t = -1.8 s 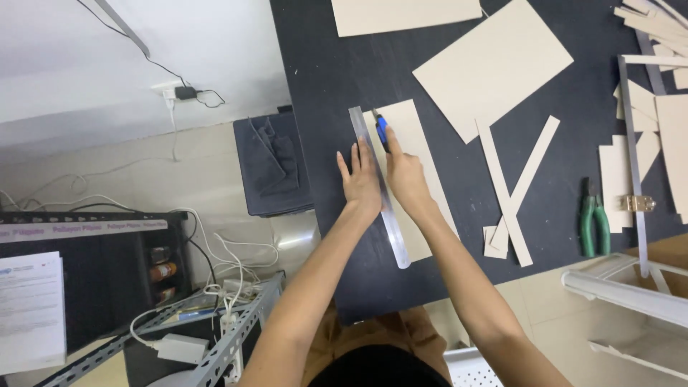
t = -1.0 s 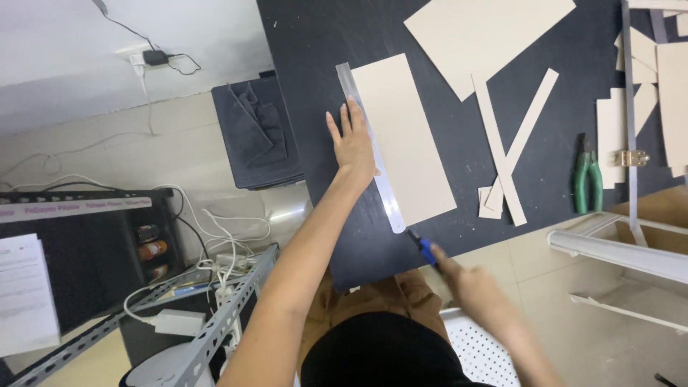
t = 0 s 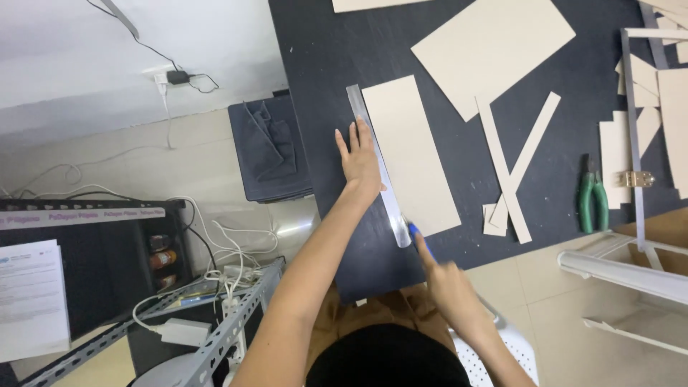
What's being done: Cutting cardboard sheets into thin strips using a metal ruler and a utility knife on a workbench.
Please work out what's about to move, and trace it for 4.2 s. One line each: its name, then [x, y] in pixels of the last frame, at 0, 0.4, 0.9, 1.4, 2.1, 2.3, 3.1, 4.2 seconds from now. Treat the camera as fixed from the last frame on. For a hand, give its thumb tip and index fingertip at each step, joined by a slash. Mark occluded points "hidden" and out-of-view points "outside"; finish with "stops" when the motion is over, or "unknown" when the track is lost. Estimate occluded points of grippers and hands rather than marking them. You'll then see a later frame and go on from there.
metal ruler: [378, 167] [379, 169] [391, 160] [503, 174] [410, 173] [397, 172] stops
blue utility knife: [416, 236] [435, 220] [433, 184] [546, 224] [454, 190] [435, 184] [423, 219] [434, 219]
thin cardboard strip: hidden hidden [382, 174] [285, 181] [499, 176] stops
left hand: [383, 191]/[366, 130] [384, 193]/[367, 129] [372, 164]/[341, 136] [286, 179]/[279, 190] [392, 154]/[376, 132] [401, 162]/[388, 128] [397, 172]/[382, 139] [397, 177]/[391, 135]
right hand: [431, 272]/[418, 237] [420, 259]/[442, 248] [410, 223]/[430, 208] [496, 238]/[521, 238] [424, 224]/[443, 211] [411, 217]/[427, 205] [413, 239]/[426, 224] [412, 242]/[427, 235]

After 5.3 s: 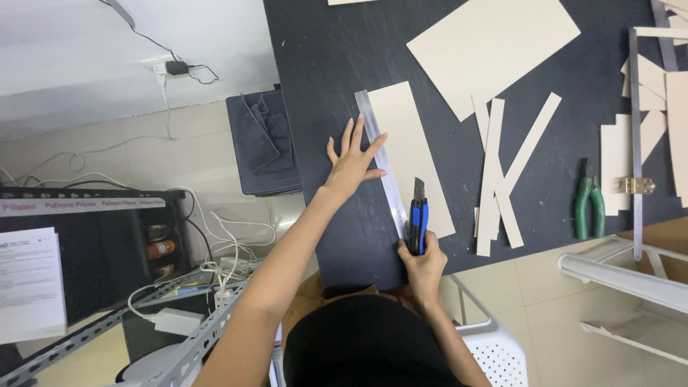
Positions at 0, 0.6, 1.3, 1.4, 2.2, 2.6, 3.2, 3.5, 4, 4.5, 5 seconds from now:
blue utility knife: [418, 219] [418, 219] [392, 128] [383, 116] [432, 274] [392, 112] [423, 252] [419, 173] [380, 118] [439, 286] [416, 180]
left hand: [387, 174]/[386, 137] [385, 174]/[378, 137] [391, 196]/[376, 137] [389, 196]/[378, 138] [390, 197]/[378, 143] [387, 196]/[377, 144] [389, 196]/[377, 144] [388, 195]/[376, 144] [388, 198]/[376, 145] [389, 196]/[376, 139] [371, 169]/[350, 140]
right hand: [402, 243]/[414, 238] [403, 242]/[415, 238] [394, 154]/[400, 126] [390, 142]/[387, 113] [450, 316]/[438, 275] [400, 141]/[397, 113] [438, 286]/[424, 248] [425, 193]/[420, 168] [387, 143]/[379, 114] [456, 313]/[446, 277] [393, 216]/[410, 209]

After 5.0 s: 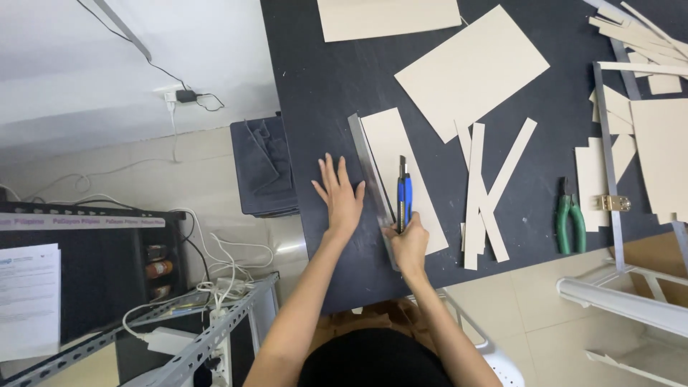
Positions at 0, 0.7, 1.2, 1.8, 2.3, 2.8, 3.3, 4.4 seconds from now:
metal ruler: [375, 193] [511, 198] [492, 187] [396, 183] [393, 188] stops
blue utility knife: [404, 197] [578, 233] [550, 220] [439, 198] [424, 227] [425, 229] [423, 230] [434, 190]
thin cardboard strip: hidden [278, 211] [477, 198] stops
left hand: [362, 186]/[343, 159] [287, 213]/[279, 222] [460, 197]/[445, 190] [403, 186]/[392, 153] [400, 193]/[390, 158] [395, 195]/[390, 158] [396, 197]/[391, 160] [397, 207]/[381, 154]
right hand: [383, 231]/[399, 224] [520, 247]/[540, 247] [494, 237]/[517, 232] [406, 222]/[425, 218] [407, 248]/[421, 242] [410, 250]/[422, 245] [412, 254]/[423, 246] [427, 207]/[429, 214]

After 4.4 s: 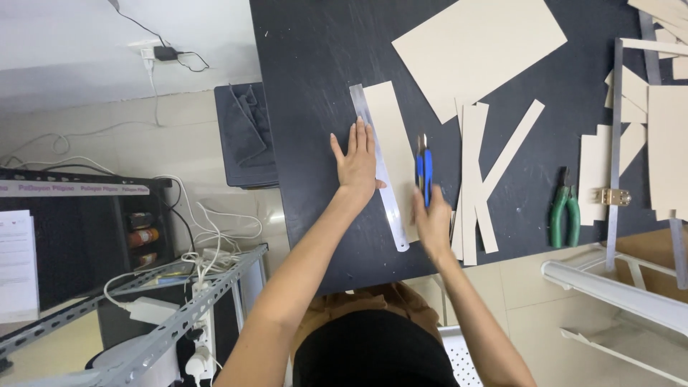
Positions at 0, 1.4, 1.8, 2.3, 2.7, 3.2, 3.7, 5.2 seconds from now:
metal ruler: [380, 168] [380, 165] [381, 163] [381, 166] [380, 164] [379, 166] [380, 166] [482, 170]
blue utility knife: [424, 173] [388, 153] [434, 243] [371, 100] [420, 256] [370, 102] [408, 213] [538, 198]
left hand: [383, 188]/[369, 130] [382, 185]/[368, 127] [383, 183]/[368, 123] [383, 185]/[369, 128] [382, 185]/[368, 128] [379, 184]/[366, 126] [383, 184]/[368, 127] [373, 185]/[325, 146]
right hand: [414, 191]/[416, 198] [390, 183]/[389, 152] [447, 265]/[436, 225] [366, 128]/[371, 99] [430, 293]/[421, 258] [375, 128]/[372, 99] [419, 243]/[405, 208] [483, 219]/[505, 214]

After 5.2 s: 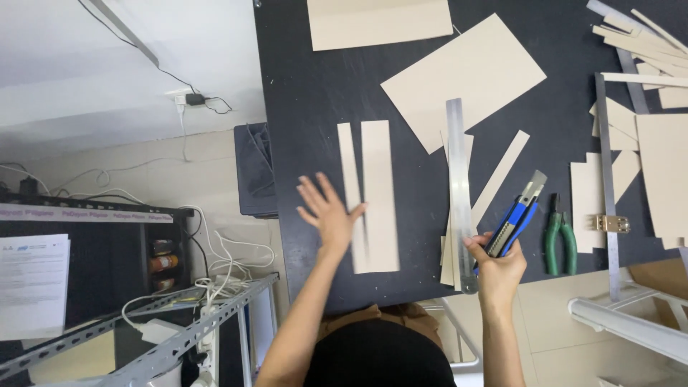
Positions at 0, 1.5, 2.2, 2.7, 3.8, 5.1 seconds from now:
metal ruler: [461, 196] [362, 187] [355, 200] [357, 194] stops
blue utility knife: [515, 221] [403, 188] [374, 231] [385, 239] [382, 240] [388, 230]
narrow beige cardboard sheet: [380, 196] [356, 196] [363, 193] stops
thin cardboard strip: [353, 198] [459, 201] stops
left hand: [365, 211]/[319, 175] [365, 265]/[361, 196] [367, 205]/[358, 168] [362, 199]/[355, 162] [360, 205]/[355, 164] [360, 224]/[345, 168]
right hand: [464, 242]/[485, 237] [373, 218]/[388, 209] [359, 253]/[373, 239] [365, 258]/[382, 248] [369, 264]/[381, 254] [362, 261]/[377, 245]

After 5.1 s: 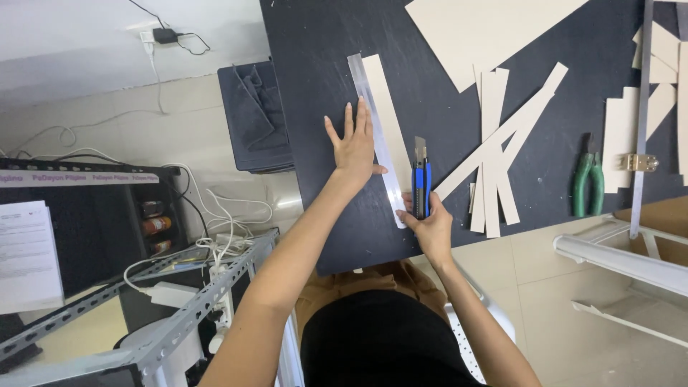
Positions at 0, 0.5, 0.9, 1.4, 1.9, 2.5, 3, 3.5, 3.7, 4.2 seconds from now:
blue utility knife: [421, 181] [384, 91] [361, 71] [371, 73] [429, 250] [369, 72] [418, 223] [376, 70] [371, 71] [417, 214]
left hand: [384, 176]/[366, 113] [376, 163]/[368, 115] [376, 158]/[372, 109] [382, 173]/[369, 113] stops
right hand: [394, 215]/[409, 197] [388, 120]/[388, 83] [358, 98]/[356, 67] [379, 102]/[369, 73] [445, 279]/[435, 242] [368, 102]/[371, 73] [442, 272]/[420, 221] [382, 102]/[377, 67] [367, 100]/[372, 73] [425, 256]/[416, 213]

